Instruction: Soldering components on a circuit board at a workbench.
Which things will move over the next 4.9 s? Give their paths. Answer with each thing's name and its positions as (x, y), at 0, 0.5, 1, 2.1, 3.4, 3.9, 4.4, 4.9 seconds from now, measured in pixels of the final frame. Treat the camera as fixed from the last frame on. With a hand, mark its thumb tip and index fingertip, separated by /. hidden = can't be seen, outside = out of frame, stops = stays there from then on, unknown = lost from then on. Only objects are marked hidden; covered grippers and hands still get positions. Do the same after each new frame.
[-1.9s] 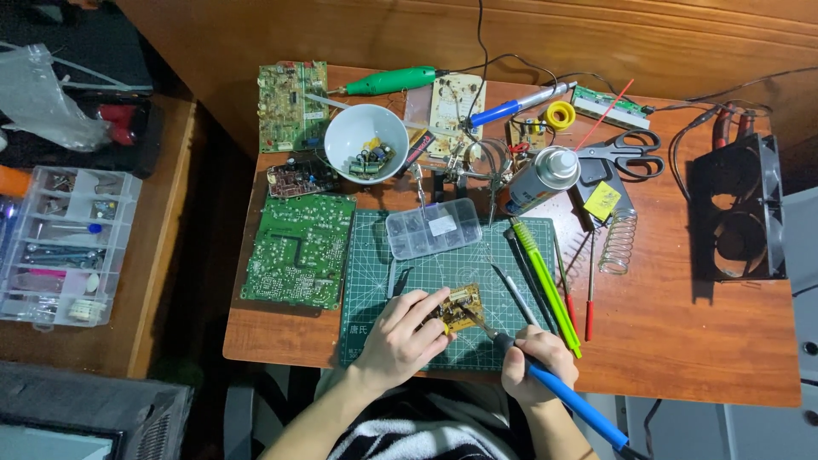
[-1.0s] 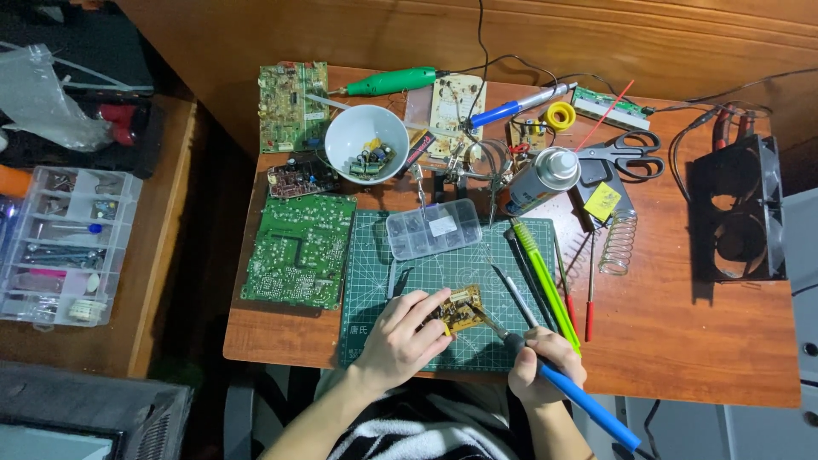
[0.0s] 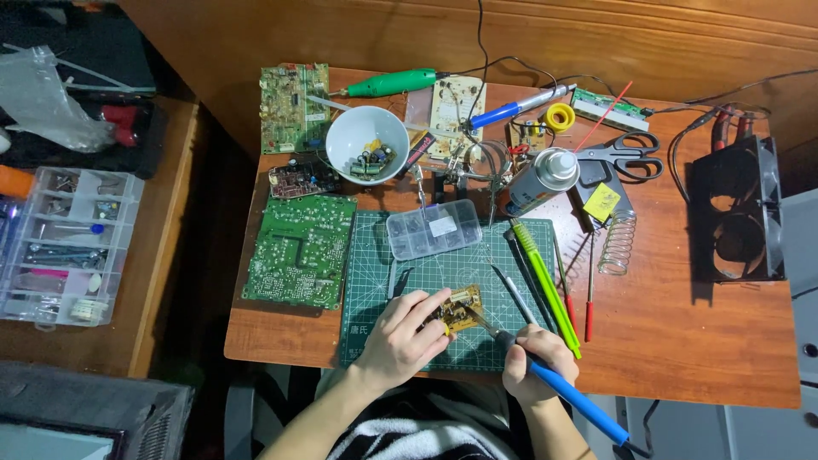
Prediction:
soldering iron with long blue handle: (550, 377) (552, 380) (547, 373) (537, 364) (544, 366) (556, 366) (545, 359) (556, 365)
right hand: (515, 349)/(520, 344) (522, 351)/(527, 346) (516, 342)/(520, 340) (507, 337)/(512, 335) (514, 340)/(521, 334) (530, 339)/(532, 335) (515, 335)/(519, 331) (526, 337)/(528, 335)

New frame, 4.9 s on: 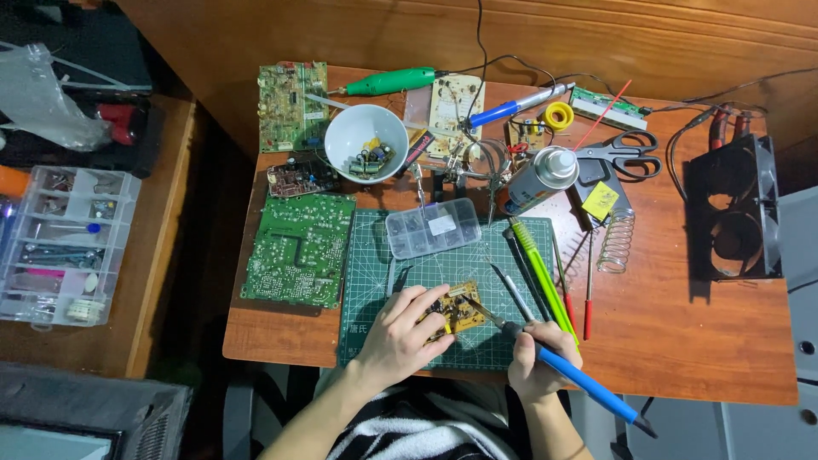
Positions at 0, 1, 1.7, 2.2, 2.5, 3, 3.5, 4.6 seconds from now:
soldering iron with long blue handle: (556, 363) (553, 360) (538, 356) (541, 359) (537, 355) (543, 365) stops
right hand: (526, 335)/(528, 333) (524, 335)/(528, 332) (507, 332)/(515, 327) (511, 334)/(518, 330) (505, 331)/(512, 327) (512, 338)/(519, 332) stops

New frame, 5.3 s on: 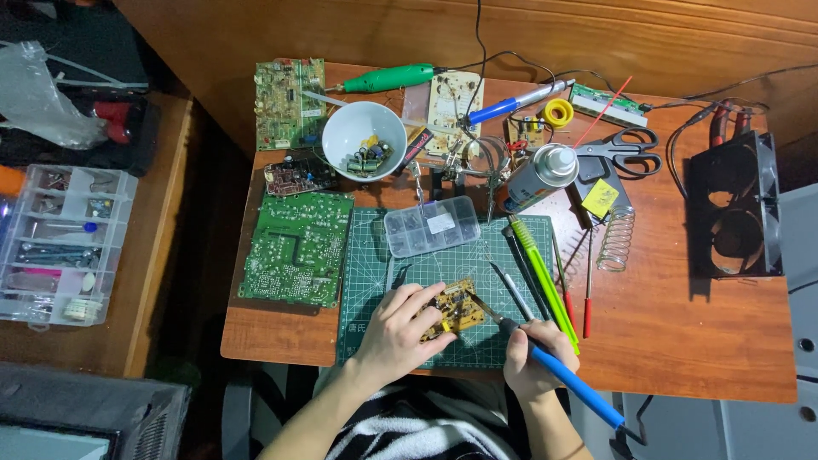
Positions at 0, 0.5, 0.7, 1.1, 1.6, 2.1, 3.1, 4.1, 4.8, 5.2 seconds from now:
small yellow circuit board: (451, 309) (452, 310) (452, 309) (453, 309) (452, 310) (452, 309) (452, 310) (452, 311) (439, 297) (440, 299)
soldering iron with long blue handle: (548, 362) (547, 358) (547, 353) (553, 360) (561, 367) (548, 364) (543, 365) (566, 371) (589, 385) (585, 385)
left hand: (452, 335)/(435, 321) (452, 335)/(436, 321) (452, 333)/(435, 323) (452, 334)/(436, 323) (452, 335)/(436, 323) (452, 334)/(436, 324) (451, 333)/(437, 323) (452, 336)/(437, 322) (444, 315)/(427, 307) (447, 316)/(432, 307)
right hand: (519, 334)/(526, 331) (518, 331)/(524, 330) (519, 326)/(522, 327) (526, 332)/(528, 329) (536, 338)/(539, 337) (520, 335)/(524, 331) (513, 336)/(520, 333) (541, 342)/(543, 339) (564, 354)/(563, 355) (561, 352)/(560, 356)

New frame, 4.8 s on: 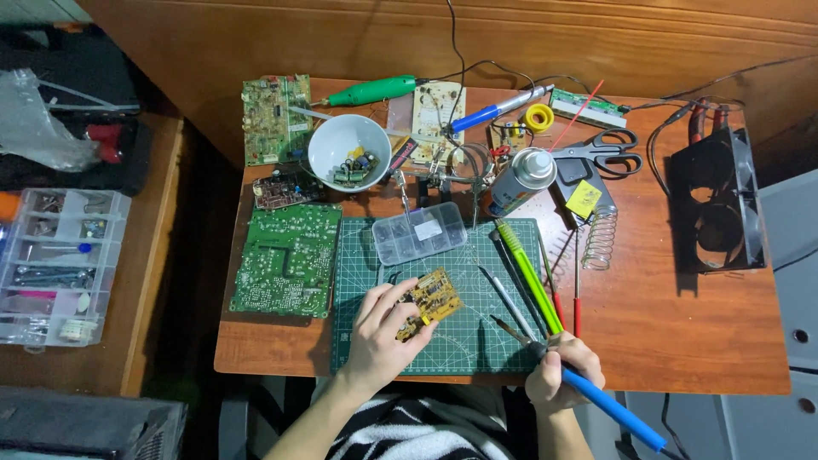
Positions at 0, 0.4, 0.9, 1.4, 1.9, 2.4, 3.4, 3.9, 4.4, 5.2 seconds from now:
soldering iron with long blue handle: (579, 383) (575, 384) (575, 387) (583, 383) (532, 369) (520, 369) (512, 370) (505, 371) (502, 378) (507, 373)
right hand: (554, 354)/(553, 355) (550, 352)/(550, 356) (552, 352)/(550, 360) (559, 353)/(561, 357) (506, 345)/(508, 340) (491, 345)/(496, 337) (482, 347)/(488, 339) (476, 348)/(483, 341) (471, 351)/(478, 347) (478, 348)/(484, 342)

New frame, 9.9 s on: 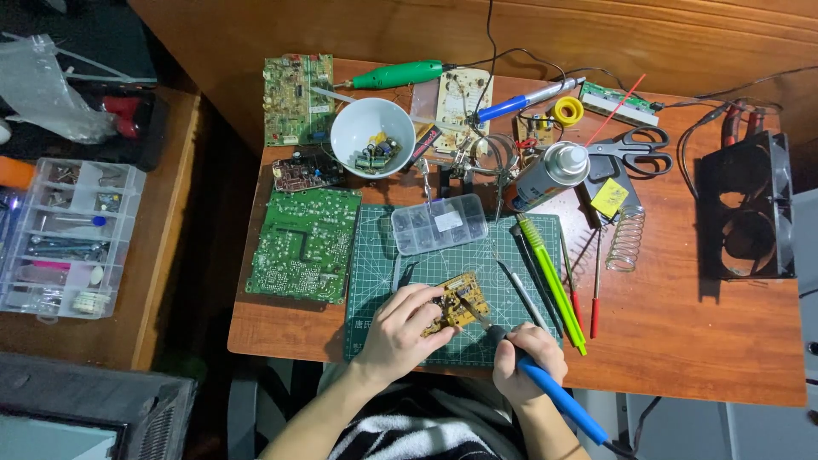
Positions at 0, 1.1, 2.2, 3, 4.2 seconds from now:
soldering iron with long blue handle: (533, 371) (598, 378) (584, 376) (584, 371) (528, 368)
right hand: (506, 344)/(510, 339) (575, 348)/(577, 351) (562, 341)/(562, 345) (564, 338)/(565, 344) (502, 340)/(505, 336)

